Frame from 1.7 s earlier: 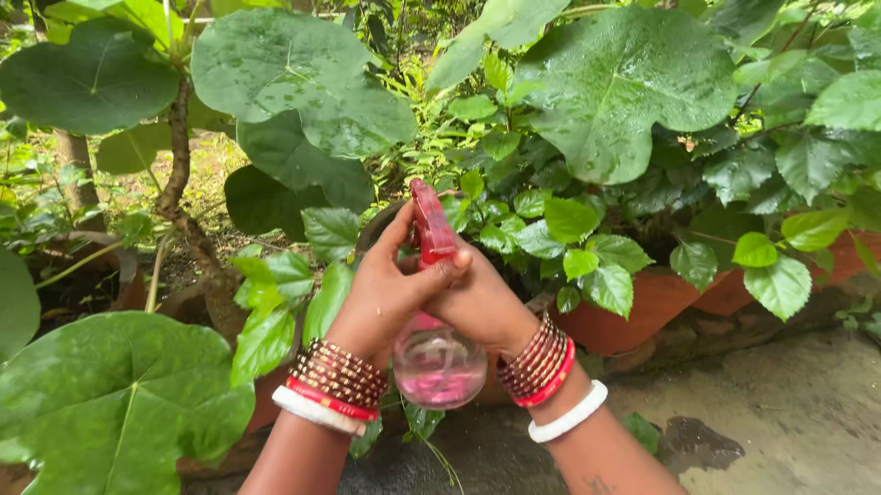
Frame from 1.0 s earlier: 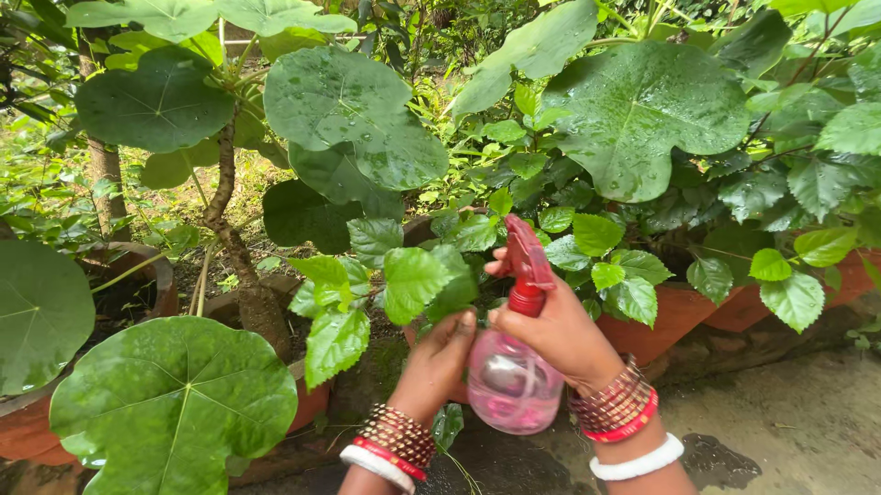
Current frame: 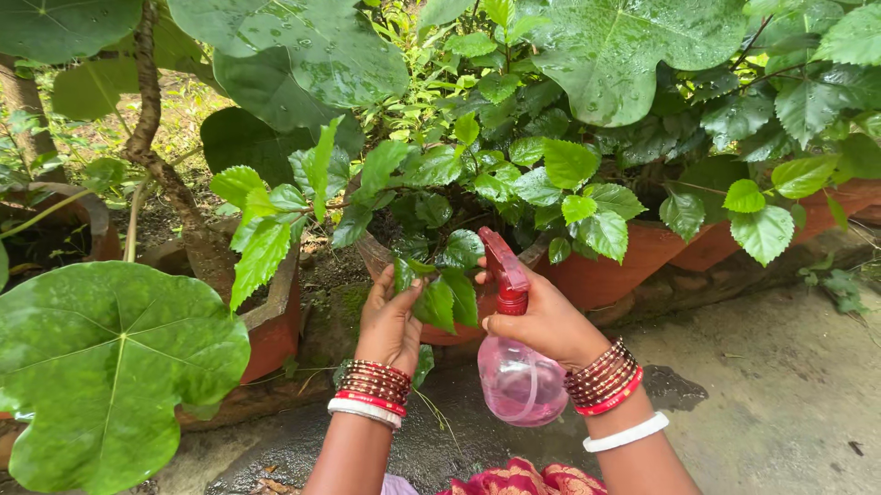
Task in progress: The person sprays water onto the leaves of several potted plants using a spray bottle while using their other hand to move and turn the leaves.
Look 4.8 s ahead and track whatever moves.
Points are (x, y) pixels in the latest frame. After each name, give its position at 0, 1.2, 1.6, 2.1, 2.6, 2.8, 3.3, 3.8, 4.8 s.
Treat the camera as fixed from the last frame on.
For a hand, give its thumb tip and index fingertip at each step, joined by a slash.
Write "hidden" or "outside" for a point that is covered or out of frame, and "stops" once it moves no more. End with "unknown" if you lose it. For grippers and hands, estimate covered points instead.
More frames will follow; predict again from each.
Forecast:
pink spray bottle with red trigger: (519, 344) (507, 342) (390, 321) (353, 360) (368, 368) (385, 371) (393, 370) (373, 362) (393, 379)
small sprig of dark glossy leaves: (440, 282) (437, 276) (438, 261) (424, 283) (428, 285) (444, 266) (444, 272) (432, 272) (454, 288)
left hand: (417, 286)/(395, 263) (439, 295)/(404, 256) (428, 354)/(403, 293) (386, 330)/(358, 336) (394, 355)/(354, 293) (404, 364)/(376, 303) (406, 367)/(393, 322) (388, 352)/(366, 298) (407, 369)/(399, 324)
right hand: (488, 324)/(480, 266) (471, 319)/(492, 238) (353, 330)/(378, 243) (444, 278)/(447, 252) (451, 266)/(427, 271) (499, 243)/(461, 260) (494, 251)/(457, 260) (460, 258)/(434, 254) (489, 269)/(462, 267)

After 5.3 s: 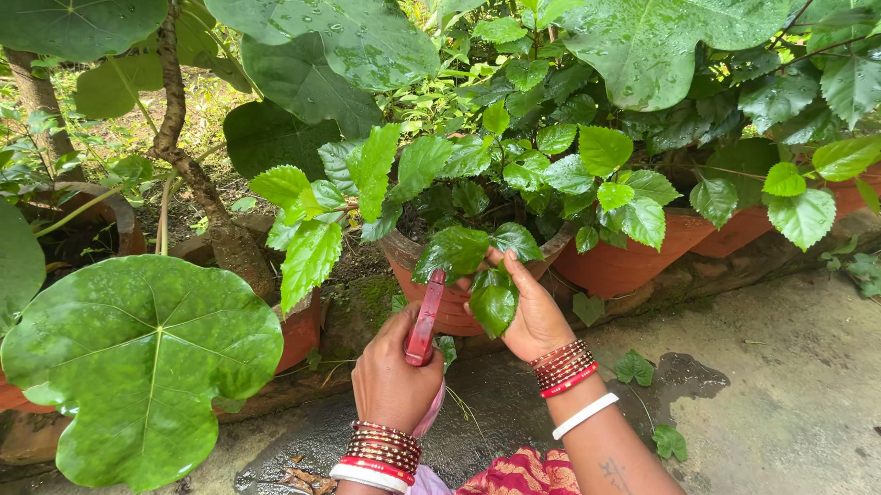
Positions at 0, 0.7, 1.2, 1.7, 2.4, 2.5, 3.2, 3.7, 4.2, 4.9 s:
pink spray bottle with red trigger: (420, 357) (418, 355) (380, 340) (395, 323) (450, 316) (455, 317) (457, 326) (466, 330) (490, 338) (456, 386)
small sprig of dark glossy leaves: (479, 268) (470, 266) (459, 248) stops
left hand: (433, 348)/(420, 303) (437, 345)/(418, 303) (407, 312)/(349, 286) (420, 326)/(388, 300) (461, 353)/(406, 294) (451, 347)/(390, 284) (332, 285)/(329, 271) (379, 299)/(375, 289) (420, 296)/(419, 279) (391, 311)/(393, 296)
right hand: (511, 252)/(478, 248) (506, 257)/(478, 249) (394, 359)/(390, 321) (421, 337)/(408, 318) (420, 323)/(445, 233) (435, 309)/(453, 231) (433, 318)/(428, 265) (439, 318)/(436, 267) (458, 328)/(450, 260) (410, 347)/(412, 249)

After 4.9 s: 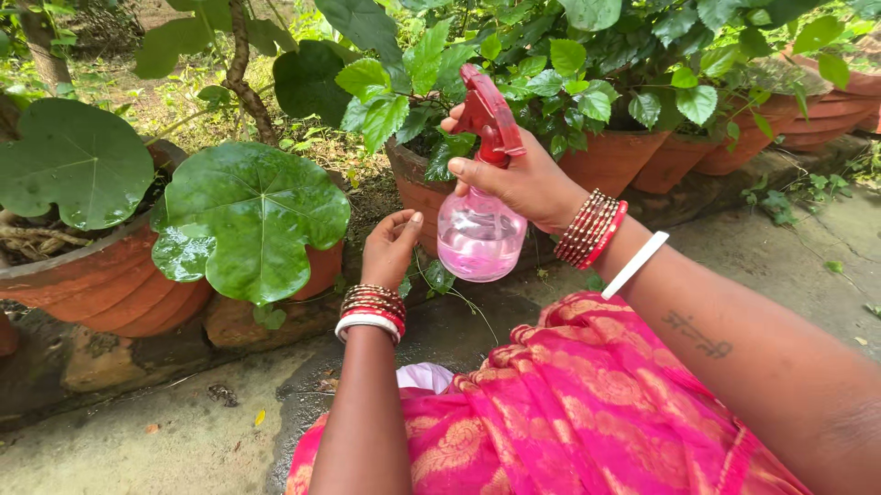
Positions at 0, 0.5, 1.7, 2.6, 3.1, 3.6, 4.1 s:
pink spray bottle with red trigger: (485, 199) (498, 193) (515, 193) (514, 210) (434, 207) (432, 243) (437, 240)
small sprig of dark glossy leaves: (447, 154) (447, 154) (467, 148) (467, 160) (472, 147) (453, 177) (456, 183)
left hand: (418, 218)/(416, 215) (389, 245)/(385, 243) (463, 144)/(462, 144) (477, 184)/(461, 159) (446, 207)/(404, 154) (459, 218)/(411, 189) (447, 235)/(426, 193)
right hand: (457, 169)/(450, 116) (476, 164)/(469, 114) (486, 161)/(481, 138) (490, 172)/(490, 160) (429, 201)/(419, 149) (483, 173)/(468, 172) (474, 195)/(468, 181)

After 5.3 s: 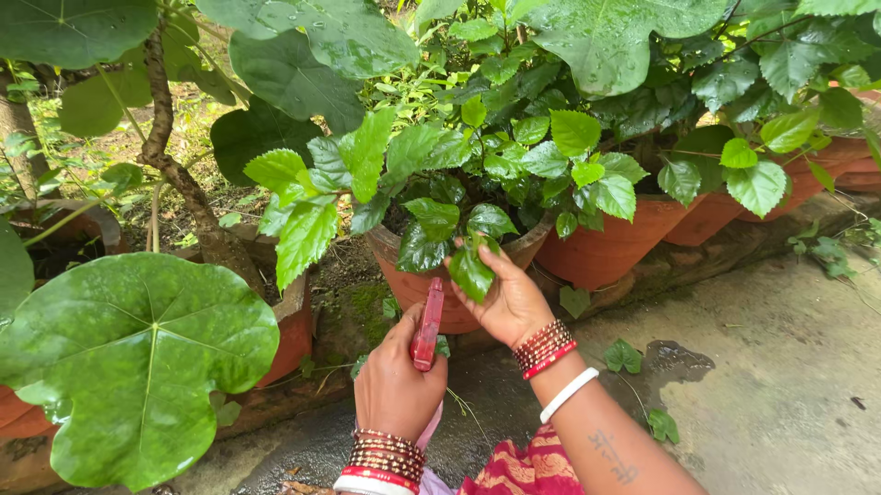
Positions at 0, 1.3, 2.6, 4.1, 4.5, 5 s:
pink spray bottle with red trigger: (424, 362) (412, 362) (426, 362) (371, 351) (413, 300) (359, 278)
small sprig of dark glossy leaves: (457, 245) (456, 262) (464, 285) (447, 251) (447, 251) (460, 240)
left hand: (437, 350)/(424, 304) (428, 345)/(406, 304) (437, 353)/(426, 319) (368, 303)/(336, 283) (442, 329)/(388, 275) (384, 292)/(337, 268)
right hand: (486, 249)/(474, 238) (478, 271)/(470, 261) (482, 275)/(474, 284) (417, 308)/(375, 331) (456, 277)/(409, 285) (464, 265)/(512, 227)

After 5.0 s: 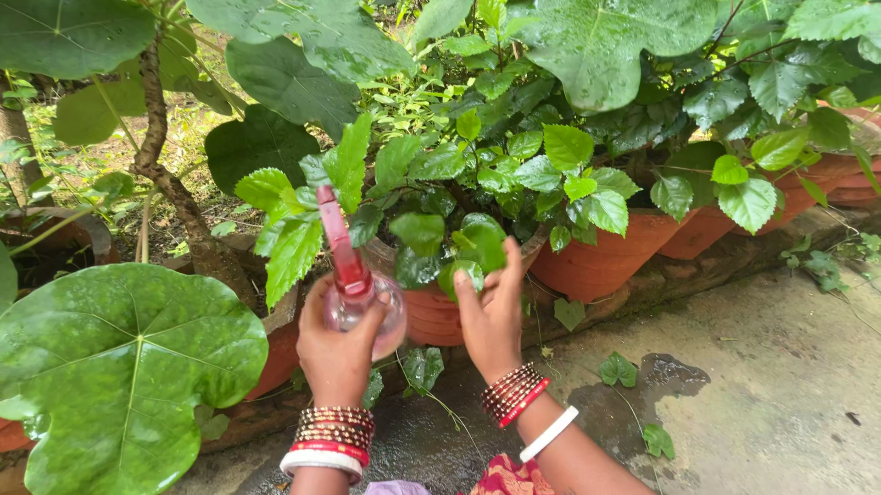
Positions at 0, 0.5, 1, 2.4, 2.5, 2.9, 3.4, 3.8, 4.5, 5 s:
pink spray bottle with red trigger: (358, 289) (406, 289) (411, 322) (358, 402) (359, 411) (364, 414) (381, 403) (383, 380) (403, 317) (393, 324)
small sprig of dark glossy leaves: (454, 250) (436, 268) stops
large glossy lobed leaf: (128, 357) (128, 357) (128, 357) (184, 324) (194, 324) (213, 318) (205, 317) (174, 326) (130, 356) (130, 356)
left hand: (382, 302)/(336, 279) (410, 310)/(370, 278) (369, 325)/(344, 302) (202, 328)/(201, 326) (215, 327)/(213, 330) (238, 322)/(205, 342) (247, 318)/(233, 314) (203, 310)/(47, 310) (411, 340)/(354, 257) (422, 313)/(387, 262)
right hand: (459, 276)/(505, 238) (383, 304)/(406, 236) (387, 326)/(390, 251) (324, 406)/(297, 367) (326, 419)/(300, 382) (330, 426)/(301, 385) (356, 412)/(329, 365) (350, 377)/(328, 329) (361, 302)/(383, 248) (351, 322)/(371, 245)

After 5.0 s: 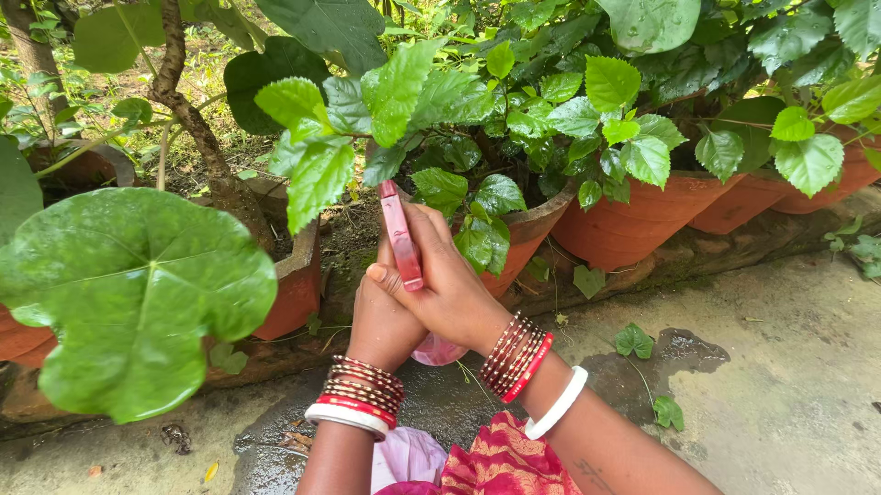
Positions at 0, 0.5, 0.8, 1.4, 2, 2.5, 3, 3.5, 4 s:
pink spray bottle with red trigger: (413, 282) (359, 273) (383, 272) (360, 289) (394, 314) (422, 317) stops
small sprig of dark glossy leaves: (471, 213) (471, 213) (471, 213) (471, 213) (456, 231) (468, 233) stops
left hand: (443, 272)/(410, 218) (380, 245)/(342, 223) (413, 257)/(328, 211) (393, 265)/(340, 239) (412, 307)/(381, 241) (432, 325)/(419, 255) (438, 329)/(424, 271) (436, 328)/(424, 264) (437, 325)/(423, 264)
right hand: (370, 275)/(394, 197) (402, 249)/(396, 226) (422, 243)/(383, 256) (506, 199)/(498, 200) (487, 235)/(479, 234) (495, 238)/(482, 234) (484, 237)/(470, 234) (484, 241)/(472, 220) (481, 245)/(473, 228)

